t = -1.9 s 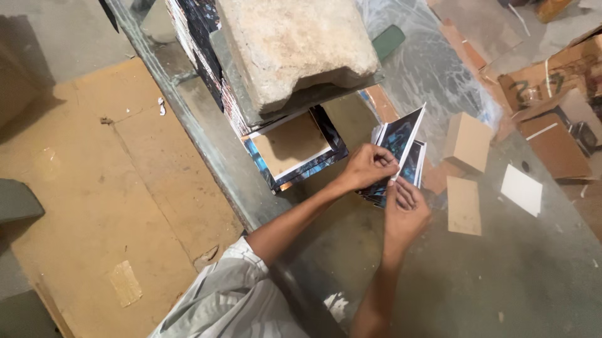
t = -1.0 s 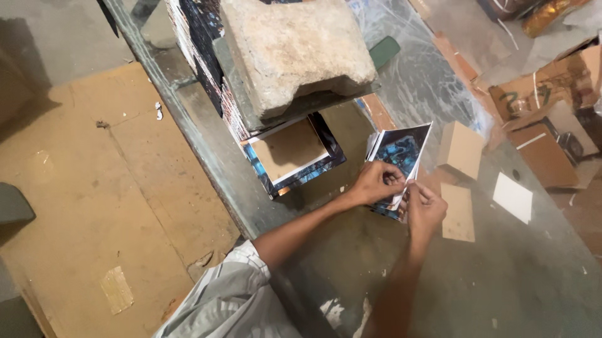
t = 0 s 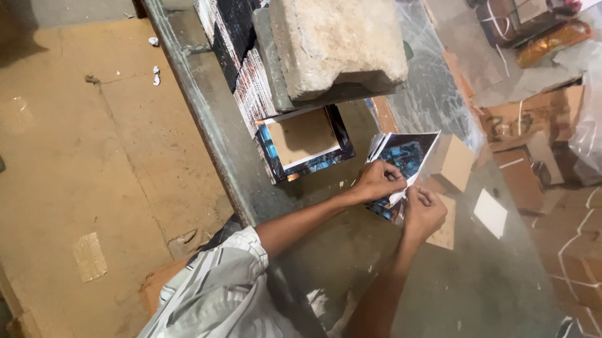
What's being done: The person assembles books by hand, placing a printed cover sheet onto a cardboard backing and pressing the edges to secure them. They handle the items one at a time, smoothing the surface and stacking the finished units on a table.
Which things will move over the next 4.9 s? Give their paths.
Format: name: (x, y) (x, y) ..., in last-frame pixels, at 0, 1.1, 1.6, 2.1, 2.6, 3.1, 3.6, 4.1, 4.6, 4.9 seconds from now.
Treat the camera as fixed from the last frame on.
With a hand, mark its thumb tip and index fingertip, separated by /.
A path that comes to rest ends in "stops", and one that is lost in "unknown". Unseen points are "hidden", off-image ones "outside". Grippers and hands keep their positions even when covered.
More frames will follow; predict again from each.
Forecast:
blue printed cover with cardboard backing: (406, 164) (363, 240) (359, 261) (363, 267) (305, 282) (320, 268) (324, 263) (327, 259) (320, 254) (326, 262)
left hand: (404, 184)/(399, 184) (387, 269)/(381, 260) (352, 317)/(371, 280) (329, 285)/(357, 265) (315, 274)/(338, 283) (325, 251)/(334, 250) (319, 250)/(333, 246) (320, 251)/(327, 244) (308, 246)/(320, 215) (328, 251)/(341, 229)
right hand: (413, 186)/(416, 188) (396, 277)/(377, 254) (382, 314)/(367, 273) (372, 322)/(378, 288) (329, 306)/(333, 296) (345, 282)/(353, 268) (336, 266)/(346, 250) (327, 271)/(356, 261) (324, 269)/(356, 263) (310, 262)/(357, 264)

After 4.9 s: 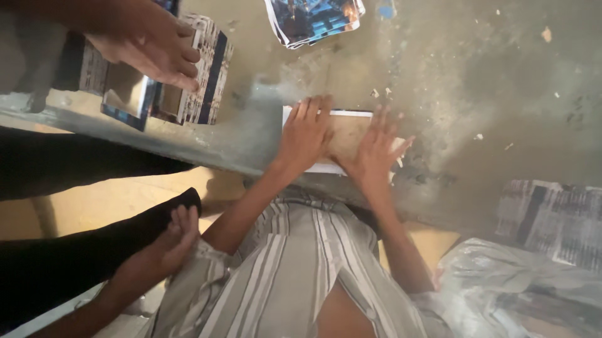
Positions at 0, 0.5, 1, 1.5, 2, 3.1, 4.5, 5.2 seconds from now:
blue printed cover with cardboard backing: (341, 141) (352, 120) (332, 167) (351, 155) (348, 150) (378, 158) (358, 165) (366, 165)
left hand: (333, 130)/(327, 96) (327, 127)/(318, 129) (319, 154)/(352, 143) (339, 141)/(355, 126) (331, 145)/(345, 130) (379, 127)/(380, 130) (359, 144)/(372, 128) (418, 124)/(448, 106)
right hand: (328, 152)/(379, 111) (361, 149)/(378, 134) (366, 165)/(361, 154) (374, 143)/(370, 132) (345, 161)/(364, 126) (404, 153)/(418, 140) (371, 156)/(392, 123) (385, 158)/(426, 142)

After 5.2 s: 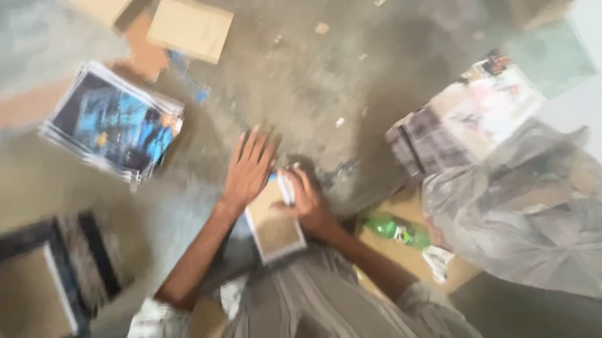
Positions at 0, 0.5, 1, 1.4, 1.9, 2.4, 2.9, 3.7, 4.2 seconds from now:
blue printed cover with cardboard backing: (275, 216) (277, 202) (284, 172) (292, 193) (291, 125) (306, 178) (268, 197) (277, 199) (285, 208)
left hand: (273, 161)/(276, 135) (287, 132)/(283, 111) (221, 153)/(220, 151) (278, 151)/(265, 137) (258, 148)/(254, 141) (269, 175)/(268, 168) (241, 164)/(254, 171) (248, 169)/(252, 172) (268, 203)/(249, 162)
right hand: (273, 208)/(285, 174) (287, 160)/(337, 109) outside (284, 193)/(294, 125) (319, 165)/(376, 136) (310, 181)/(304, 165) (301, 161)/(296, 163) (294, 162)/(294, 159) (297, 176)/(293, 170)

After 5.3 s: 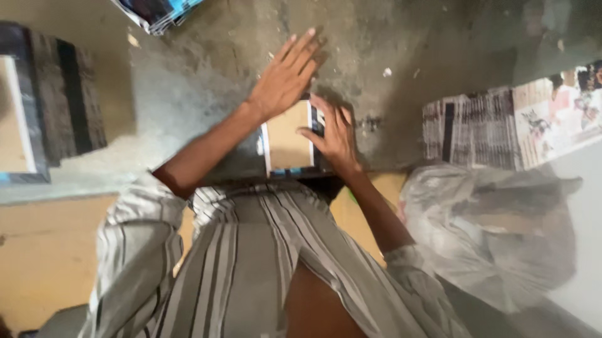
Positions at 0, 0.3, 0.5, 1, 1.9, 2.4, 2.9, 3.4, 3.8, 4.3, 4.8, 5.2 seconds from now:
blue printed cover with cardboard backing: (290, 139) (288, 141) (286, 138) (273, 116) (6, 82) outside outside stops
blue printed cover with cardboard backing: (158, 9) (158, 9) (158, 9) (158, 9) (158, 9) (158, 9) (158, 9) (158, 9) (158, 9) (158, 9) outside hidden
left hand: (312, 77)/(324, 50) (334, 51)/(346, 32) (339, 74)/(354, 59) (269, 99)/(267, 92) (106, 155)/(19, 144) unknown
right hand: (298, 131)/(315, 98) (294, 132)/(349, 93) (296, 123)/(349, 89) (301, 166)/(350, 111) outside outside (126, 9)/outside (132, 4)/outside (129, 16)/(130, 3) outside outside outside

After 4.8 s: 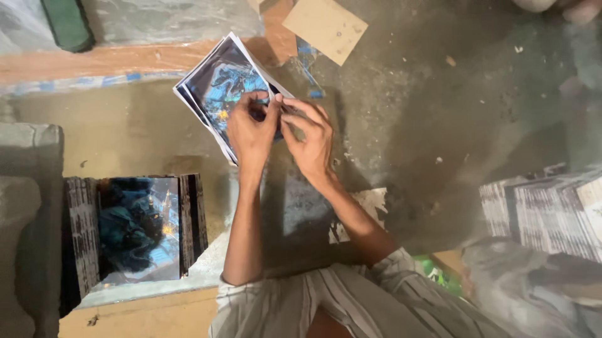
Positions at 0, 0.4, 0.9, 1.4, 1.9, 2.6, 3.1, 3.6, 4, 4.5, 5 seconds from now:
blue printed cover with cardboard backing: (230, 92) (243, 85) (255, 159) (260, 170) (192, 226) (304, 259) (327, 214) (320, 201) (319, 204) (320, 205) (317, 198)
blue printed cover with cardboard backing: hidden hidden (280, 170) (293, 177) (270, 161) (244, 91) stops
left hand: (278, 98)/(265, 97) (260, 129)/(254, 127) (304, 197)/(301, 193) (305, 218)/(302, 215) outside/(190, 337) (311, 278)/(307, 273) (326, 237)/(340, 219) (319, 201)/(331, 179) (313, 209)/(328, 190) (320, 205)/(325, 190) (298, 210)/(277, 180)
right hand: (284, 121)/(284, 113) (273, 160)/(280, 134) (312, 211)/(311, 187) (329, 203)/(319, 208) (328, 169)/(312, 167) (349, 285)/(338, 262) (371, 233)/(368, 216) (352, 194)/(347, 179) (349, 202)/(341, 184) (337, 215)/(363, 178) (334, 208)/(374, 171)

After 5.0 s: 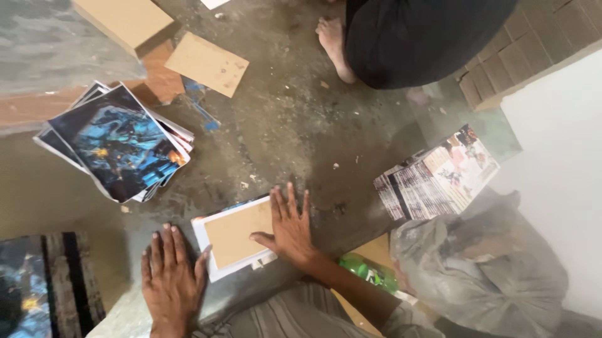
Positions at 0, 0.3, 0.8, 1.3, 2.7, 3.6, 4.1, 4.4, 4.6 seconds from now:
blue printed cover with cardboard backing: (243, 235) (248, 228) (245, 236) (255, 259) (237, 228) (240, 219) (242, 239) stops
left hand: (206, 251)/(174, 227) (234, 222)/(213, 201) (221, 235)/(225, 239) (223, 255)/(231, 213) (203, 236)/(202, 224) (224, 225)/(215, 237) (201, 215)/(216, 212) (202, 213)/(217, 217) (202, 213)/(213, 217)
right hand: (250, 238)/(278, 189) (243, 243)/(278, 181) (262, 235)/(267, 209) (272, 252)/(267, 234) (259, 213)/(265, 194) (260, 219)/(296, 180) (261, 192)/(254, 202) (258, 193)/(251, 199) (255, 197)/(250, 198)

